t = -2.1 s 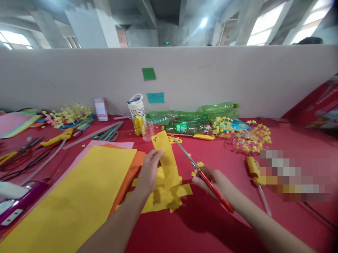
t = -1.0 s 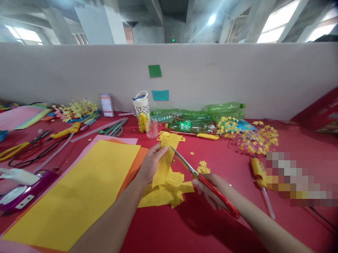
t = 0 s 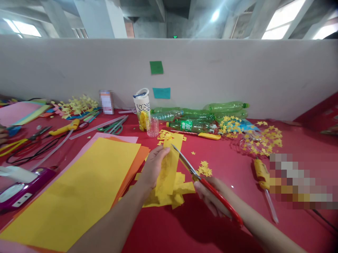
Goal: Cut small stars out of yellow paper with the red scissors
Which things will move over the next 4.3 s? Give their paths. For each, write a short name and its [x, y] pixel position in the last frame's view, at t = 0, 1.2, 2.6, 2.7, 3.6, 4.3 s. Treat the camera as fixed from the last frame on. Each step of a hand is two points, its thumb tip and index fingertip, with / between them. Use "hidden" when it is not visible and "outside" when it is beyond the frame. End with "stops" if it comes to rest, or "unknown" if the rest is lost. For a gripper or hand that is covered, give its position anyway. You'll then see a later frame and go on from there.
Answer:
yellow paper strip: [169, 163] [168, 160] [166, 159] [167, 159] [176, 171] [182, 170]
left hand: [170, 149]/[171, 151] [169, 151]/[171, 155] [168, 150]/[165, 156] [169, 149]/[166, 155] [171, 150]/[170, 158] [172, 152]/[172, 160]

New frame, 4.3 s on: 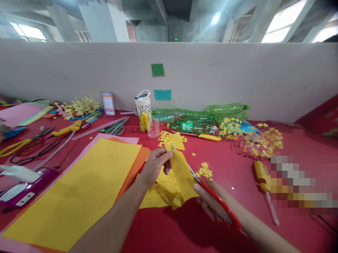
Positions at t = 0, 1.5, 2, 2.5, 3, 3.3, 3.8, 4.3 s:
yellow paper strip: [182, 171] [162, 168] [162, 158] [148, 149] [148, 149] [150, 150] stops
left hand: [173, 153]/[173, 160] [178, 164]/[179, 166] [174, 155]/[185, 163] [167, 147]/[173, 153] [168, 148]/[171, 160] [168, 148]/[172, 161] [168, 149]/[171, 166] [168, 150]/[170, 166]
right hand: [191, 182]/[200, 203] [189, 185]/[200, 199] [187, 185]/[199, 195] [186, 189]/[196, 197] [188, 192]/[202, 202] [189, 189]/[201, 202] [189, 189]/[199, 201] [191, 187]/[199, 201]

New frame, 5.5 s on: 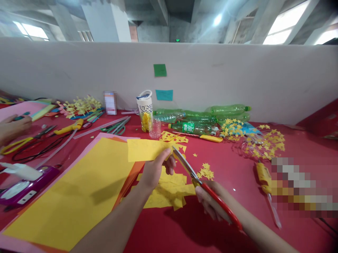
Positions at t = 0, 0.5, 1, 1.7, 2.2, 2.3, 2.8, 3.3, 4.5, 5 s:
yellow paper strip: [151, 150] [156, 162] [158, 161] [156, 160] [159, 133] [163, 135] [160, 132] [163, 132] [165, 129] [168, 130]
left hand: [169, 149]/[174, 165] [175, 152]/[181, 171] [175, 153]/[182, 171] [174, 152]/[182, 169] [169, 148]/[168, 152] [169, 147]/[168, 150] [169, 147]/[169, 148] [170, 148]/[170, 149] [171, 148]/[171, 148] [170, 149]/[170, 151]
right hand: [193, 186]/[202, 201] [198, 185]/[199, 201] [197, 185]/[198, 201] [195, 181]/[200, 199] [191, 184]/[201, 201] [190, 185]/[200, 202] [187, 190]/[199, 202] [189, 191]/[200, 201] [193, 185]/[202, 201] [192, 189]/[204, 203]

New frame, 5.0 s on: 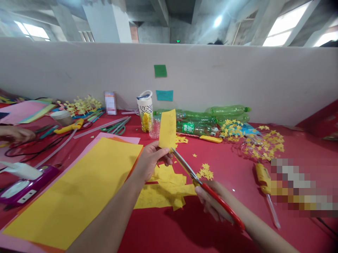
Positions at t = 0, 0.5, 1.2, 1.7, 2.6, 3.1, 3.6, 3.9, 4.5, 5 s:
yellow paper strip: [168, 130] [169, 132] [159, 135] [157, 141] [162, 135] [179, 129] [180, 129] [180, 130] [187, 133] [189, 136]
left hand: [170, 149]/[170, 151] [168, 150]/[168, 151] [171, 150]/[172, 151] [174, 153]/[175, 155] [172, 151]/[173, 153] [169, 147]/[169, 147] [170, 147]/[168, 150] [169, 147]/[169, 152] stops

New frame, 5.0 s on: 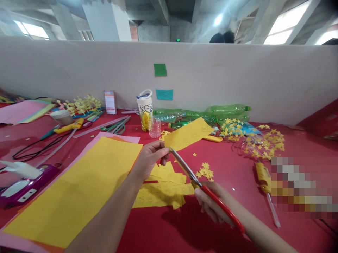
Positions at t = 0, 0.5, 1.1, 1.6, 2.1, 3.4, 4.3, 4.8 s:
yellow paper strip: [189, 135] [188, 136] [186, 143] [179, 146] [171, 140] [179, 136] [194, 153] [188, 162]
left hand: [169, 149]/[168, 152] [168, 150]/[167, 155] [168, 151]/[165, 156] [166, 149]/[163, 156] [169, 151]/[167, 159] [170, 150]/[170, 157] [172, 150]/[173, 156] [169, 148]/[169, 155]
right hand: [192, 188]/[203, 205] [192, 190]/[205, 206] [191, 189]/[204, 204] [189, 195]/[203, 205] [195, 190]/[203, 204] [190, 187]/[203, 204] [189, 189]/[203, 201] [189, 190]/[202, 203]

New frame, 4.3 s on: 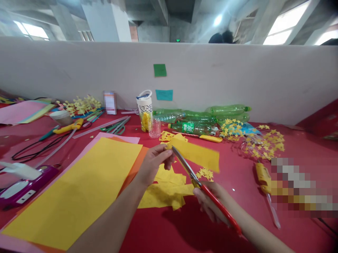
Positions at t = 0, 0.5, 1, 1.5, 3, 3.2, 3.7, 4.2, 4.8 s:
yellow paper strip: [194, 154] [188, 163] [189, 164] [188, 164] [182, 160] [182, 160] [185, 158] [194, 161] [191, 148]
right hand: [189, 190]/[203, 202] [189, 191]/[202, 204] [191, 190]/[201, 204] [191, 190]/[202, 205] [189, 189]/[201, 204] [190, 190]/[202, 204] [195, 190]/[203, 206] [195, 187]/[202, 203] [193, 184]/[201, 206]

